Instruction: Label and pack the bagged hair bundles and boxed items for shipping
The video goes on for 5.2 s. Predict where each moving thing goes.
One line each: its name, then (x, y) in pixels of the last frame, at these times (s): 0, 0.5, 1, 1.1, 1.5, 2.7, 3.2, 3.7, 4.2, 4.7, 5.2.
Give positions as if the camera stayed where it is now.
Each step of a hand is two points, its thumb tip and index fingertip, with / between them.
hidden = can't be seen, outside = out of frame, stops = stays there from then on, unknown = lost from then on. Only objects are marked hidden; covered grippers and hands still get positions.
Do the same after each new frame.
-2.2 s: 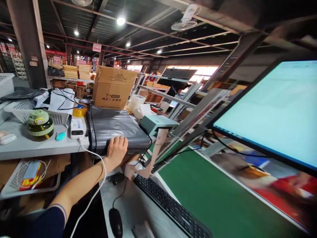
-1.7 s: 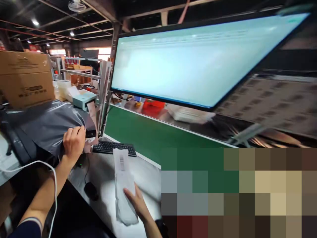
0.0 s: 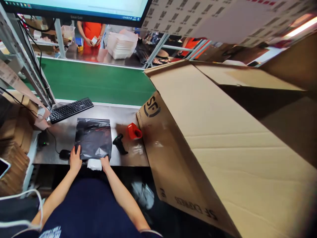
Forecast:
dark grey plastic mailer bag: (93, 138) (97, 138) (99, 137) (98, 138) (97, 140) (96, 144) (94, 147) (93, 146) (94, 146) (94, 146) (95, 137)
black computer mouse: (65, 155) (65, 155) (65, 155) (65, 155) (65, 155) (65, 155) (65, 155) (69, 154) (59, 148) stops
left hand: (77, 160)/(80, 147) (80, 155)/(81, 145) (83, 161)/(87, 149) (87, 163)/(92, 153) (80, 163)/(76, 153) (79, 172)/(78, 175) (71, 175)/(71, 175) (68, 159)/(71, 151) (66, 157)/(74, 150) (70, 166)/(78, 162) (78, 136)/(78, 141)

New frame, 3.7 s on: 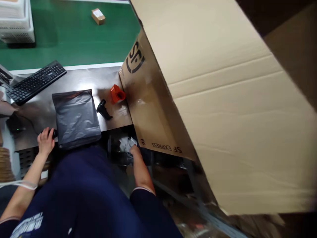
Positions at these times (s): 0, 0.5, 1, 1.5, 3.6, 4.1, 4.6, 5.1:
dark grey plastic mailer bag: (77, 120) (77, 120) (78, 120) (76, 111) stops
white shipping label: hidden hidden hidden hidden outside outside outside (77, 135)
black computer mouse: (51, 134) (37, 133) stops
left hand: (53, 139)/(53, 131) (50, 138)/(57, 129) (58, 144)/(66, 138) (55, 115)/(58, 120) unknown
right hand: (128, 143)/(128, 145) (106, 134)/(98, 128) (104, 135)/(95, 133) (97, 110)/(95, 112) outside outside outside (80, 129)/(77, 122)

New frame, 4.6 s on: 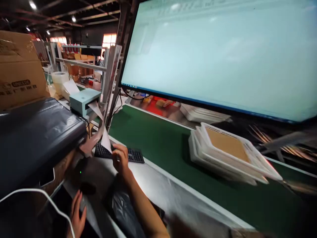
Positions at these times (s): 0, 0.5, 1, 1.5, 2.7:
white shipping label: (106, 141) outside (130, 231) (130, 217) (126, 215)
left hand: (88, 205)/(82, 191) outside (129, 210)/(126, 212) (122, 203)/(121, 204) (125, 236)/(137, 236)
right hand: (113, 153)/(111, 152) outside (132, 236)/outside (138, 226)/(139, 231) unknown

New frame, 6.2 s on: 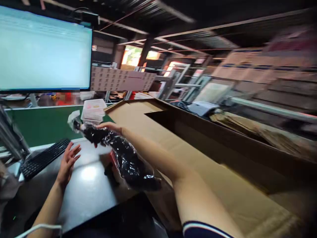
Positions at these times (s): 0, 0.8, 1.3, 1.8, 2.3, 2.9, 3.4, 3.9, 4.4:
black hair bundle in clear bag: hidden (69, 166) (70, 164) (70, 175) (70, 180) (75, 185) (75, 185) (81, 191) (82, 195)
left hand: (73, 158)/(71, 145) (46, 169)/(45, 169) (40, 168)/(38, 171) (34, 198)/(36, 191) (49, 198)/(56, 191) (67, 202)/(70, 188) (52, 191)/(49, 196) (62, 187)/(59, 180) (69, 185)/(67, 190)

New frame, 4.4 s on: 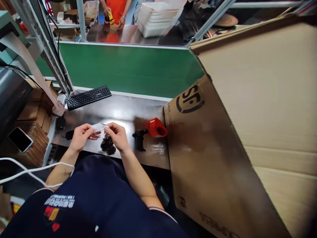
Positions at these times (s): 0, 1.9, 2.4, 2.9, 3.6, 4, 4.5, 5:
black hair bundle in clear bag: (107, 141) (112, 119) (123, 128) (134, 129) (122, 128) (127, 126) (111, 124) (100, 124)
left hand: (96, 128)/(94, 130) (98, 134)/(96, 135) (93, 136)/(101, 138) (70, 128)/(78, 113) (78, 126)/(77, 124) (86, 122)/(79, 112) (110, 122)/(108, 113) (96, 115)/(98, 111)

